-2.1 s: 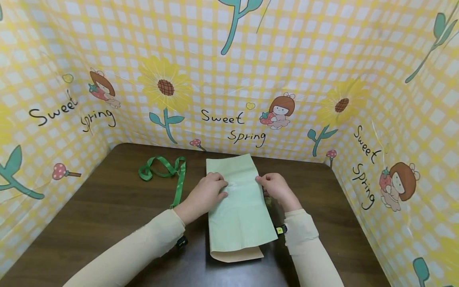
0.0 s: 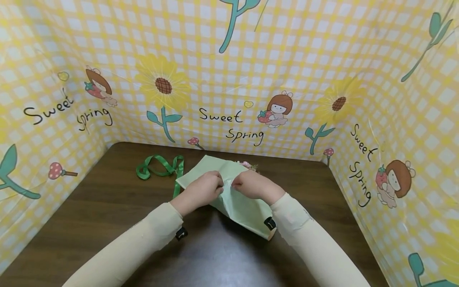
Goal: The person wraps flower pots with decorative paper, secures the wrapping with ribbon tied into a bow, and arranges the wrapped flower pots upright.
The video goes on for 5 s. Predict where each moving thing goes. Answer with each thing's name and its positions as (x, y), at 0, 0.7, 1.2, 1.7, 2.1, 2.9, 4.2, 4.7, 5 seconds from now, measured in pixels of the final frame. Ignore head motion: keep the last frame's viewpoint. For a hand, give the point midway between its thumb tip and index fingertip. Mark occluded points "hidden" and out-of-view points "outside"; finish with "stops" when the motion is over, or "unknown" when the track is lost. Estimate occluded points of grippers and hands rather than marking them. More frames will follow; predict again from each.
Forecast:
small pot of pink and yellow flowers: (246, 167) (229, 163) (228, 162) (228, 162) (227, 162) (231, 162) stops
left hand: (216, 190) (220, 200) (213, 198) (174, 197) (172, 206) (170, 204) (225, 199) stops
right hand: (226, 188) (222, 191) (217, 194) (216, 196) (216, 195) (218, 194) (233, 188) (275, 205) (276, 213)

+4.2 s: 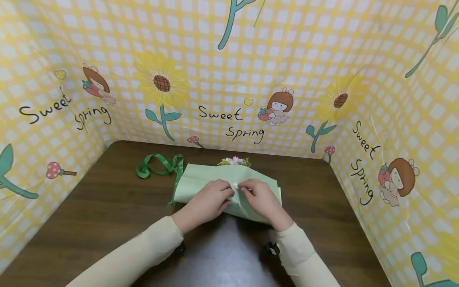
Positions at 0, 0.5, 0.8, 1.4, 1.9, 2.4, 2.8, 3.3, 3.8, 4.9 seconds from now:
left hand: (225, 198) (224, 198) (224, 199) (224, 200) (226, 200) (227, 200) (217, 199) (174, 192) (178, 198) (181, 193)
right hand: (233, 187) (275, 204) (277, 212) (279, 211) (244, 183) (225, 184) (222, 187) (220, 192) (218, 192) (214, 189)

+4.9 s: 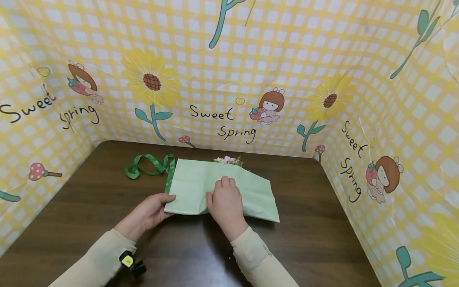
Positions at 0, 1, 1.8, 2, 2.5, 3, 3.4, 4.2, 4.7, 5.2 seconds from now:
light green wrapping paper: (219, 189) (222, 188) (226, 189) (226, 189) (228, 189) (231, 191) (234, 193) (234, 193) (234, 195) (236, 197)
small pot of pink and yellow flowers: (227, 161) (223, 161) (227, 161) (228, 162) (228, 162) (236, 164) (234, 163) (226, 162) stops
left hand: (172, 194) (178, 190) (189, 186) (188, 184) (190, 184) (199, 183) (206, 186) (216, 195) (224, 198) (221, 191)
right hand: (206, 189) (205, 189) (205, 192) (205, 193) (208, 190) (215, 190) (213, 187) (221, 189) (226, 185) (230, 186)

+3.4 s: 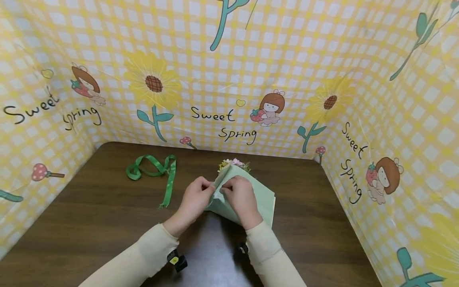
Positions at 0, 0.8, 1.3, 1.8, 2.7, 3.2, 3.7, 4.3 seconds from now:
left hand: (207, 187) (217, 196) (225, 198) (222, 192) stops
right hand: (214, 188) (221, 190) (227, 186) (230, 187) (214, 208) (216, 211) (205, 215) (202, 215)

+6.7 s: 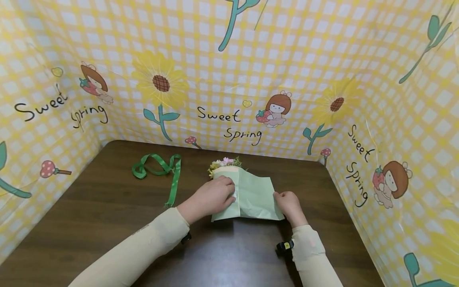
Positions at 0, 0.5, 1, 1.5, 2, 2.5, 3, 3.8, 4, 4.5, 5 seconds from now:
left hand: (226, 196) (227, 196) (227, 196) (227, 197) (228, 197) (223, 192) (232, 191) (235, 193) (232, 193) (231, 193) (235, 191)
right hand: (267, 197) (266, 197) (267, 193) (265, 186) (260, 181) (267, 192) (267, 193) (267, 194) (266, 195) (265, 188) (260, 182)

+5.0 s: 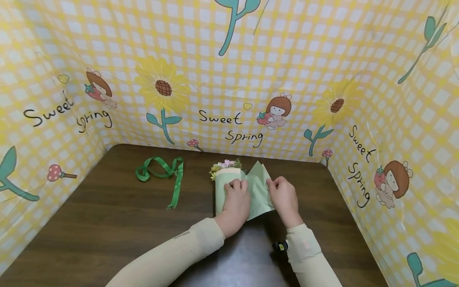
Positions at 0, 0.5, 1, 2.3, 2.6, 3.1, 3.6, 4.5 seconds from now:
light green wrapping paper: (247, 194) (245, 194) (241, 194) (235, 195) stops
left hand: (237, 192) (233, 193) (234, 193) (229, 192) (227, 192) (224, 191) (224, 188) (219, 196)
right hand: (262, 183) (257, 181) (248, 179) (230, 180) (229, 180) (229, 176) (227, 183) (227, 185)

